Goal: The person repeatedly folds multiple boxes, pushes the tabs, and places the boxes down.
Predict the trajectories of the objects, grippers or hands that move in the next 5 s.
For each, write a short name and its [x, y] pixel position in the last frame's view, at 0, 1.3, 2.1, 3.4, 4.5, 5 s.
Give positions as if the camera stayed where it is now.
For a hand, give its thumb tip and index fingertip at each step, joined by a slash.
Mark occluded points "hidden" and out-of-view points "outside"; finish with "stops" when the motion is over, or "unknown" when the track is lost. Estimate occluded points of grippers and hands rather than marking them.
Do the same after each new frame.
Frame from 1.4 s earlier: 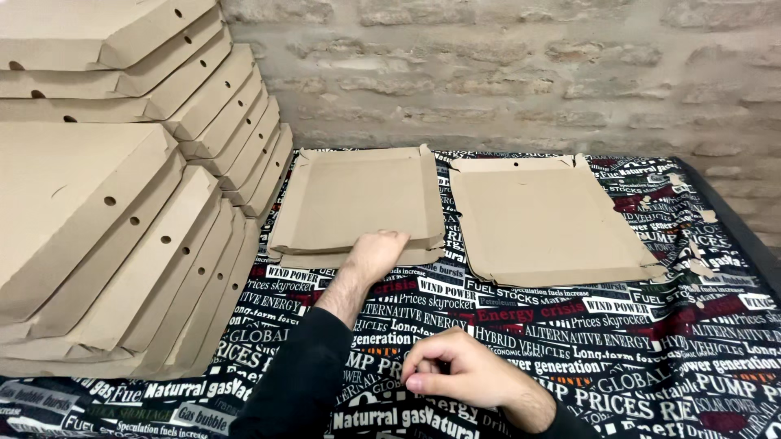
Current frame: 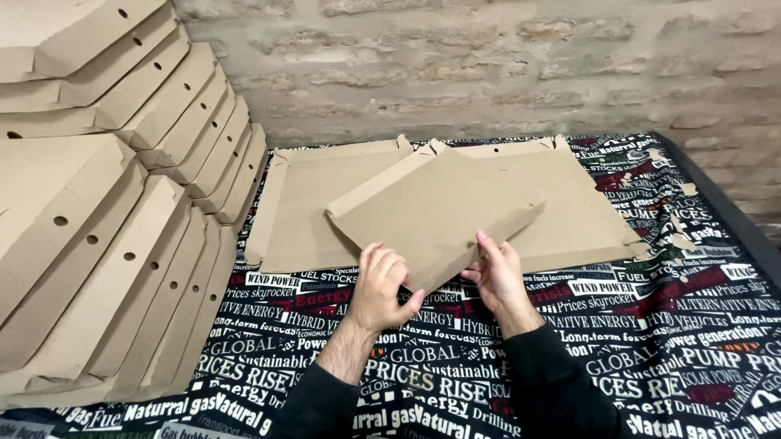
brown cardboard pizza box base: [433, 213] [442, 208] [451, 207] [437, 204] [445, 275] [466, 207]
left hand: [427, 292]/[402, 285] [419, 281]/[408, 289] [427, 276]/[420, 272] [352, 241]/[319, 231] [348, 246]/[350, 246] [391, 270]/[369, 242]
right hand: [479, 231]/[484, 245] [470, 236]/[473, 240] [476, 234]/[477, 242] [504, 231]/[500, 229] [533, 237]/[523, 231] [538, 222]/[526, 226]

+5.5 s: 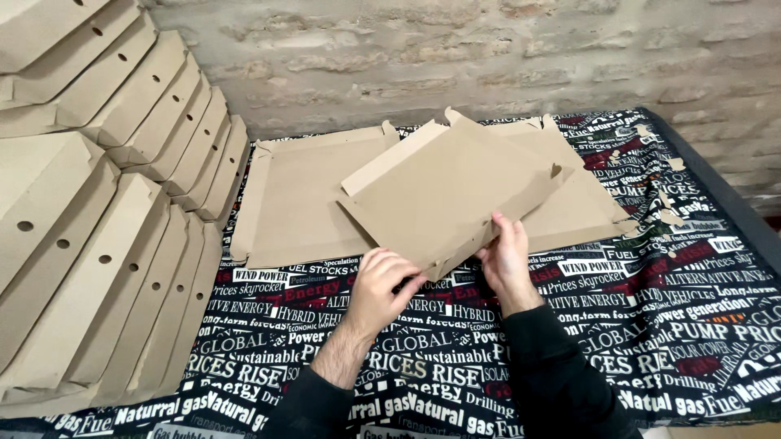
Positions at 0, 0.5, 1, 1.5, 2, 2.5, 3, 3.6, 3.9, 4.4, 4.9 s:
brown cardboard pizza box base: [449, 191] [445, 183] [437, 174] [426, 185] [438, 228] [474, 184] [460, 199] [460, 191] [468, 186] [426, 200] [414, 253]
left hand: [427, 279]/[422, 274] [424, 277]/[413, 276] [376, 245]/[364, 233] [345, 239]/[343, 231] [333, 237]/[345, 233] [417, 274]/[401, 245] [423, 274]/[420, 271] [418, 269]/[415, 268] [412, 266]/[407, 260] [259, 236]/[295, 226] [319, 237]/[323, 245]
right hand: [496, 212]/[499, 219] [483, 218]/[487, 216] [486, 222]/[489, 217] [552, 214]/[510, 203] [529, 205]/[508, 209] [515, 217]/[509, 214] [505, 215]/[499, 217] [493, 219]/[493, 220] [495, 220]/[498, 220] [520, 214]/[502, 212] [505, 209]/[495, 202]

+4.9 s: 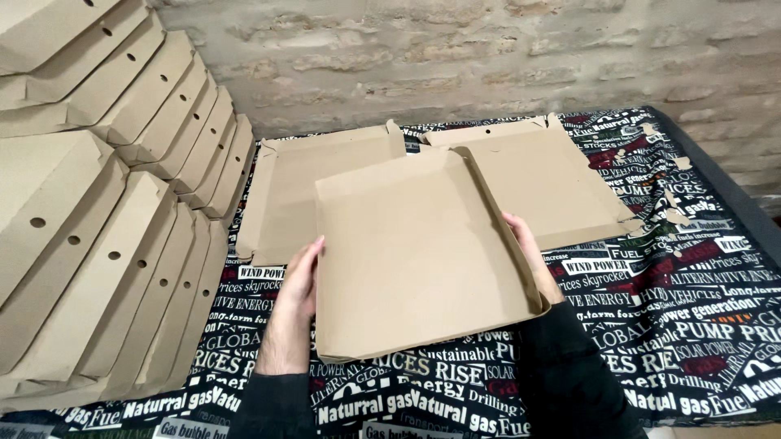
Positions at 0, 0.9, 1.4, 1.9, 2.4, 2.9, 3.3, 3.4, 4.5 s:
brown cardboard pizza box base: [417, 254] [410, 249] [399, 252] [360, 217] [350, 233] [340, 234] [328, 242] stops
brown cardboard pizza box lid: [543, 183] [543, 183] [543, 183] [543, 183] [543, 183] [519, 186] [543, 175] [558, 191] [602, 224]
left hand: [323, 237]/[326, 245] [311, 237]/[317, 232] [307, 234]/[309, 229] [318, 267]/[321, 271] [383, 315]/[375, 294] [367, 307]/[355, 304] [427, 289]/[417, 257] [451, 273]/[442, 242] [500, 247]/[495, 206]
right hand: [509, 209]/[499, 202] [504, 216]/[501, 201] [485, 216]/[478, 203] [449, 227]/[451, 208] [489, 228]/[490, 217] [493, 253]/[497, 249] [542, 191]/[540, 188] [549, 196]/[546, 190] [534, 225]/[539, 221]

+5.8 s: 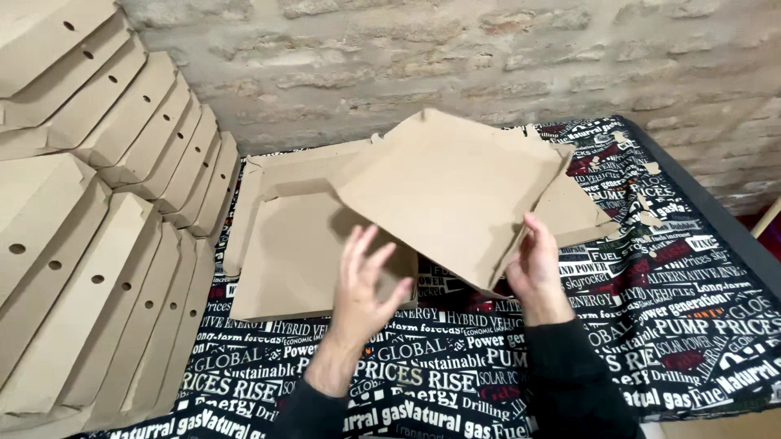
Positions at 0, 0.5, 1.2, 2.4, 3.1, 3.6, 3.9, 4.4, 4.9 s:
brown cardboard pizza box lid: [454, 198] [470, 179] [451, 206] [468, 203] [464, 198] [463, 195] [450, 188] [453, 212] [437, 228]
left hand: [403, 276]/[389, 240] [441, 271]/[428, 254] [338, 242]/[332, 229] [430, 285]/[423, 281] [427, 280]/[423, 282] [400, 269]/[378, 247] [385, 263]/[359, 239] [337, 257]/[331, 241] [300, 250]/[300, 237]
right hand: [527, 216]/[519, 224] [501, 231]/[503, 226] [615, 228]/[547, 194] [518, 226]/[510, 229] [505, 232]/[503, 228] [507, 233]/[504, 227] [487, 235]/[492, 222] [584, 211]/[536, 204] [529, 216]/[528, 221]

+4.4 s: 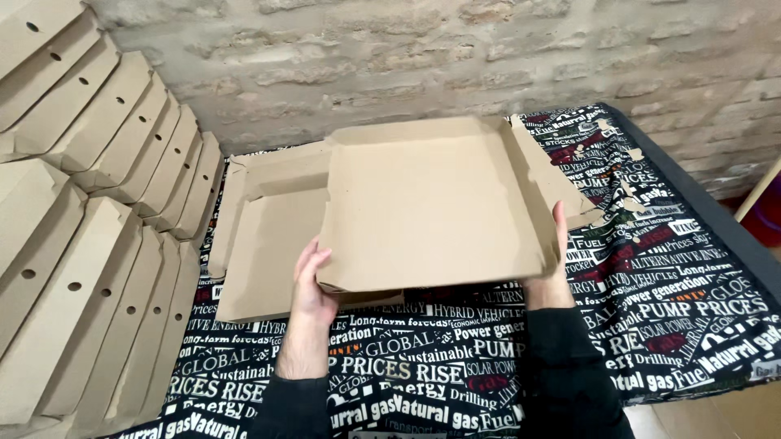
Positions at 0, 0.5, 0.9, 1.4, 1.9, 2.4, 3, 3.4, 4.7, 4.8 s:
brown cardboard pizza box base: [278, 244] [278, 244] [278, 244] [278, 244] [278, 244] [278, 244] [278, 244] [278, 244] [335, 241] [333, 244]
brown cardboard pizza box lid: [439, 205] [426, 222] [441, 203] [449, 202] [448, 191] [443, 194] [444, 200] [461, 188] [294, 155] [285, 171]
left hand: [326, 254]/[319, 239] [287, 249]/[287, 235] [449, 301]/[434, 281] [441, 297]/[436, 297] [435, 288]/[431, 288] outside/[490, 412] unknown
right hand: [570, 199]/[523, 194] [517, 206]/[517, 211] [495, 204]/[496, 207] [509, 205]/[507, 205] [500, 211]/[502, 206] [502, 212]/[501, 207] [509, 204]/[502, 208] [519, 205]/[512, 206] [327, 188]/[323, 149] [316, 195]/[307, 160]

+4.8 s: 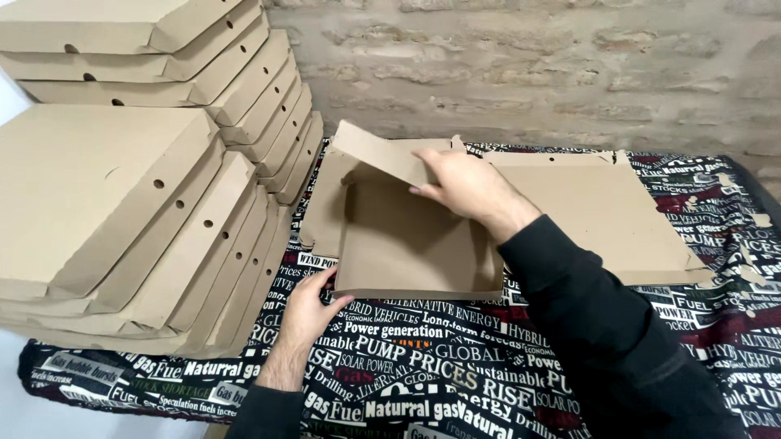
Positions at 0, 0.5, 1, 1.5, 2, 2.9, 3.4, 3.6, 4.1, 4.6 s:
brown cardboard pizza box base: [417, 238] [408, 266] hidden hidden hidden hidden hidden hidden hidden hidden
brown cardboard pizza box lid: [397, 159] [390, 206] [415, 226] [418, 227] [416, 230] [410, 224] [399, 234] [390, 220] [35, 181] [32, 157]
left hand: [349, 303]/[335, 268] [348, 302]/[335, 269] [346, 301]/[334, 279] [346, 301]/[340, 261] [346, 303]/[338, 262] [324, 270]/[318, 259] [358, 278]/[334, 279] [335, 277]/[322, 277] outside outside
right hand: [420, 187]/[418, 153] [390, 236]/[386, 203] [403, 292]/[386, 267] [478, 245]/[501, 225] [488, 264]/[501, 286] [464, 228]/[479, 230] [502, 213]/[481, 221] [531, 218]/[498, 226] [506, 217]/[486, 228] [482, 232]/[475, 232]

